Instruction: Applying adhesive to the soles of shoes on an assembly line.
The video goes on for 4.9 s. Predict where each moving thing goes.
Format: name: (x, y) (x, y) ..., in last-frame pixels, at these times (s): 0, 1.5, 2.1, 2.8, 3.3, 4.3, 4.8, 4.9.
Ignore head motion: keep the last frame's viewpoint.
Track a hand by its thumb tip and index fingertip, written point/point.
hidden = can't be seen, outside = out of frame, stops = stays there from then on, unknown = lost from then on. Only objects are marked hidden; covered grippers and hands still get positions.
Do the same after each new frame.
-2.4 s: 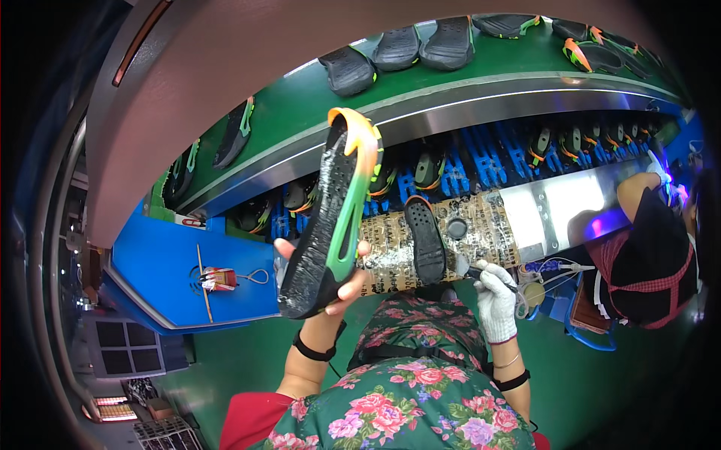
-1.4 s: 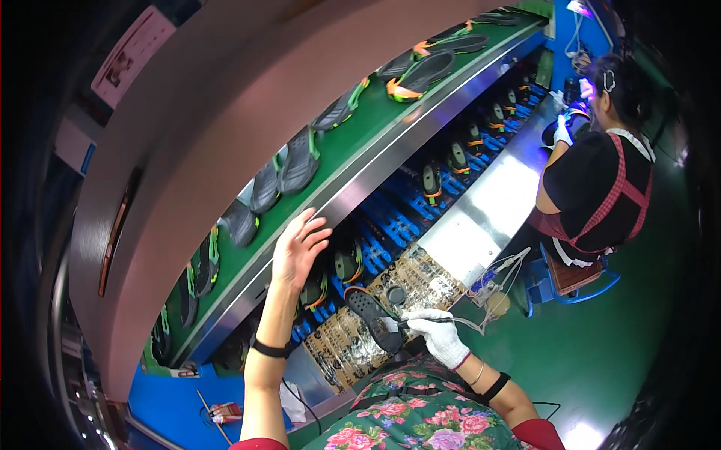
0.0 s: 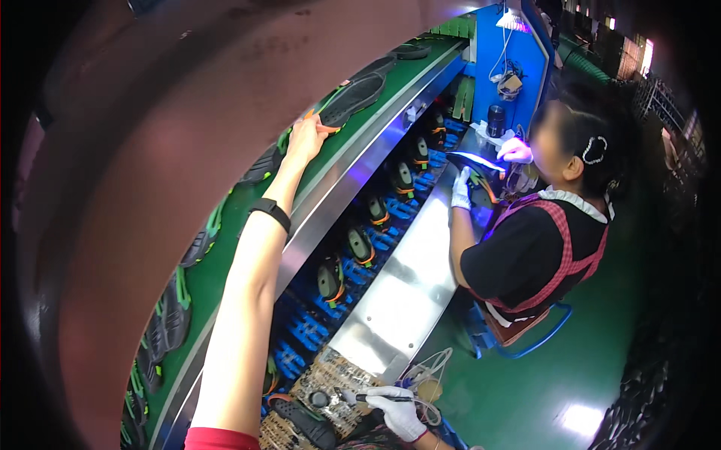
black sole with green and orange trim: (201, 242) hidden hidden hidden hidden hidden (189, 318) (173, 341)
black sole with green and orange trim: hidden hidden hidden (260, 225) (345, 108) (249, 207) (202, 271) (202, 271)
black sole with green and orange trim: (261, 165) (321, 144) (374, 80) hidden hidden hidden (227, 238) (227, 238)
glue brush with feed tube: (370, 397) (373, 384) (378, 369) (370, 387) (367, 386) (341, 407) (327, 420) (328, 420)
left hand: (327, 132)/(325, 125) (337, 151)/(332, 138) (373, 101)/(357, 76) (260, 240)/(255, 218) (339, 113)/(317, 93) (199, 342)/(188, 314) (202, 326)/(197, 310) (182, 355)/(172, 342)
right hand: (371, 400)/(369, 393) (373, 385)/(370, 378) (377, 377)/(373, 371) (373, 388)/(369, 382) (369, 388)/(366, 382) (346, 408)/(341, 400) (332, 420)/(327, 412) (332, 418)/(326, 410)

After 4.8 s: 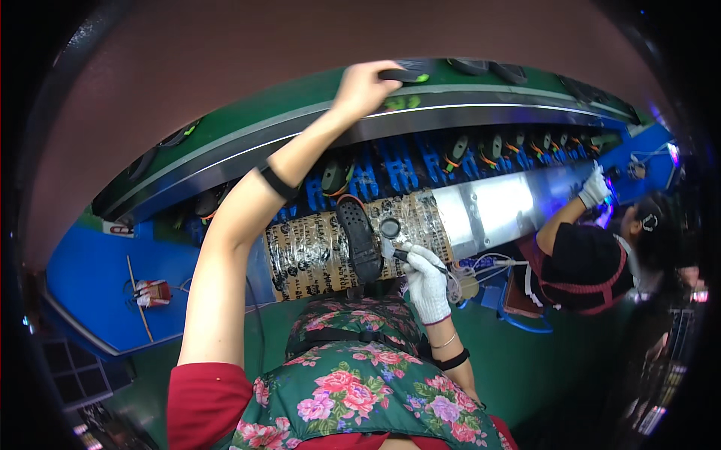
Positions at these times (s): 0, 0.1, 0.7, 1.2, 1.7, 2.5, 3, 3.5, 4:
black sole with green and orange trim: (400, 74) (376, 74) (269, 265) (333, 294) (341, 247) (352, 240) (353, 250) (368, 250) (364, 237)
glue brush with feed tube: (406, 256) (407, 256) (383, 231) (345, 236) (369, 233) (343, 259) (380, 233) (385, 241) (368, 262)
left hand: (403, 90)/(403, 76) (366, 93)/(362, 75) (233, 197)/(245, 198) (294, 251)/(354, 265) (286, 233)/(355, 226) (314, 262)/(370, 244) (314, 239)/(364, 227) (330, 240)/(379, 233) (332, 241)/(381, 238)
right hand: (413, 259)/(412, 248) (414, 257)/(414, 246) (393, 231)/(391, 221) (357, 238)/(353, 221) (363, 237)/(362, 222) (357, 283)/(352, 263) (371, 274)/(372, 249) (377, 278)/(375, 255) (374, 281)/(365, 256)

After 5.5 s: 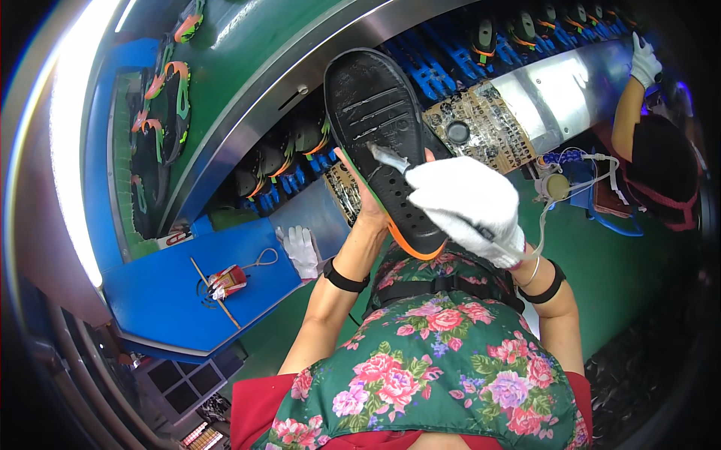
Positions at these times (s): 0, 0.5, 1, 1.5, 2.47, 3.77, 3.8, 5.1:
black sole with green and orange trim: (383, 152) (364, 137) (356, 132) (356, 123) (364, 111) (383, 93) (382, 92) (405, 76)
glue brush with feed tube: (426, 183) (414, 210) (425, 199) (435, 200) (449, 206) (462, 198) (464, 199) (474, 200)
left hand: (333, 150)/(409, 133) (314, 150)/(404, 137) (297, 146)/(394, 120) (310, 131)/(399, 122) (316, 119)/(407, 113) (316, 104)/(423, 91) (316, 103)/(425, 91) (369, 78)/(448, 85)
right hand: (429, 212)/(417, 200) (424, 226)/(416, 219) (425, 218)/(419, 211) (432, 212)/(432, 207) (449, 215)/(446, 209) (463, 208)/(464, 203) (463, 208)/(464, 203) (476, 218)/(476, 205)

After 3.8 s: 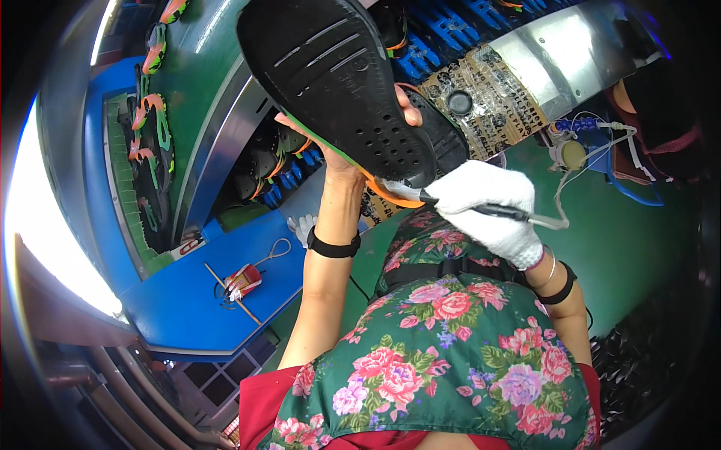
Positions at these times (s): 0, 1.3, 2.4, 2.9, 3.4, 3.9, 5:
black sole with green and orange trim: (338, 96) (354, 77) (436, 104) (416, 132) (414, 117) (439, 130) (361, 95)
glue brush with feed tube: (448, 201) (456, 206) (466, 192) (499, 153) (488, 153) (438, 105) (411, 171)
left hand: (272, 122)/(388, 84) (311, 91)/(412, 76) (364, 64)/(453, 89) (419, 139)/(443, 133) (361, 148)/(419, 105) (387, 152)/(447, 128) (325, 120)/(406, 68)
right hand: (448, 212)/(448, 207) (460, 225)/(456, 214) (480, 210)/(475, 206) (481, 162)/(469, 148) (481, 174)/(474, 150) (452, 146)/(416, 119) (425, 187)/(411, 175)

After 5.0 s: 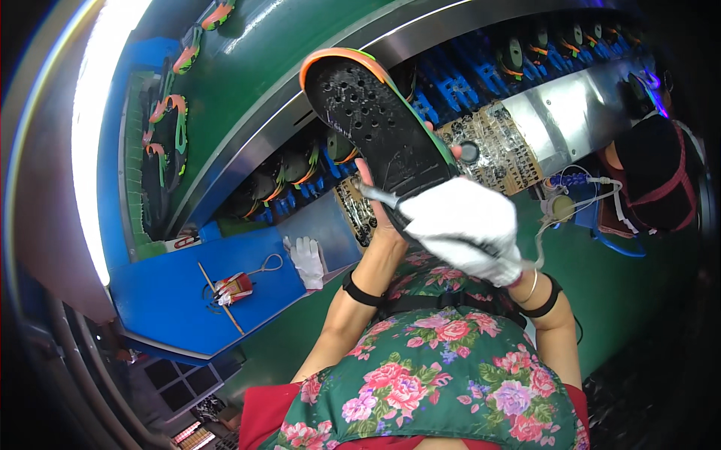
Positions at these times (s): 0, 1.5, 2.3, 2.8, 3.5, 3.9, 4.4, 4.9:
black sole with green and orange trim: (383, 141) (388, 121) (462, 138) (429, 124) (229, 174) (212, 158) (194, 142) (178, 127)
glue brush with feed tube: (419, 216) (436, 242) (441, 245) (455, 223) (462, 157) (453, 190) (491, 181) (529, 167)
left hand: (348, 157)/(426, 123) (338, 140)/(425, 109) (392, 135)/(434, 133) (376, 133)/(427, 130) (182, 210)/(230, 130) (182, 167)/(194, 133) outside (204, 167)/(213, 149)
right hand: (428, 230)/(420, 220) (433, 254)/(429, 253) (445, 267)/(430, 265) (457, 229)/(455, 222) (469, 165)/(467, 148) (455, 194)/(449, 178) (493, 185)/(490, 171) (537, 173)/(535, 153)

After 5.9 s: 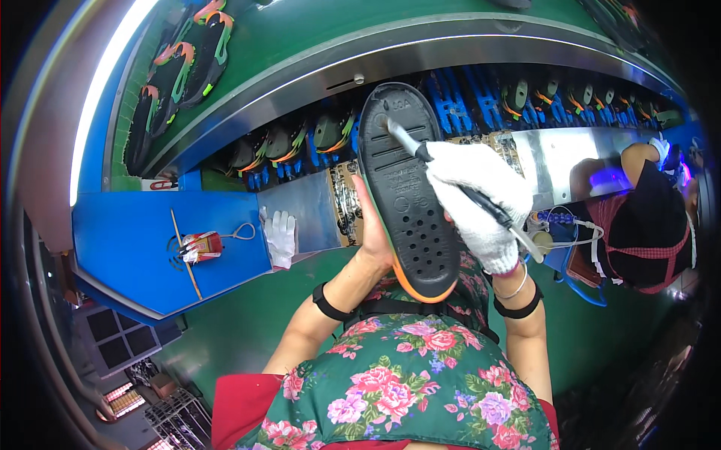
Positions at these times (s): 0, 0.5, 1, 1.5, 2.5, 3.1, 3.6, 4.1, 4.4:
black sole with green and orange trim: (410, 191) (430, 195) (408, 172) (402, 171) (386, 142) (374, 130) (384, 121) (393, 114) (396, 118)
glue brush with feed tube: (445, 171) (453, 166) (416, 204) (435, 186) (432, 230) (441, 231) (451, 236) (437, 238) (455, 229)
left hand: (345, 179)/(424, 170) (369, 185)/(436, 170) (368, 182)/(427, 173) (349, 163)/(414, 156) (320, 141)/(426, 142) (307, 136)/(416, 131) (307, 135)/(421, 127) (310, 128)/(422, 115) (317, 124)/(425, 112)
right hand: (438, 181)/(437, 161) (442, 208)/(438, 189) (429, 226)/(421, 212) (434, 218)/(421, 202) (425, 253)/(419, 241) (438, 248)/(442, 241) (447, 249)/(446, 237) (432, 258)/(430, 254) (448, 241)/(453, 234)

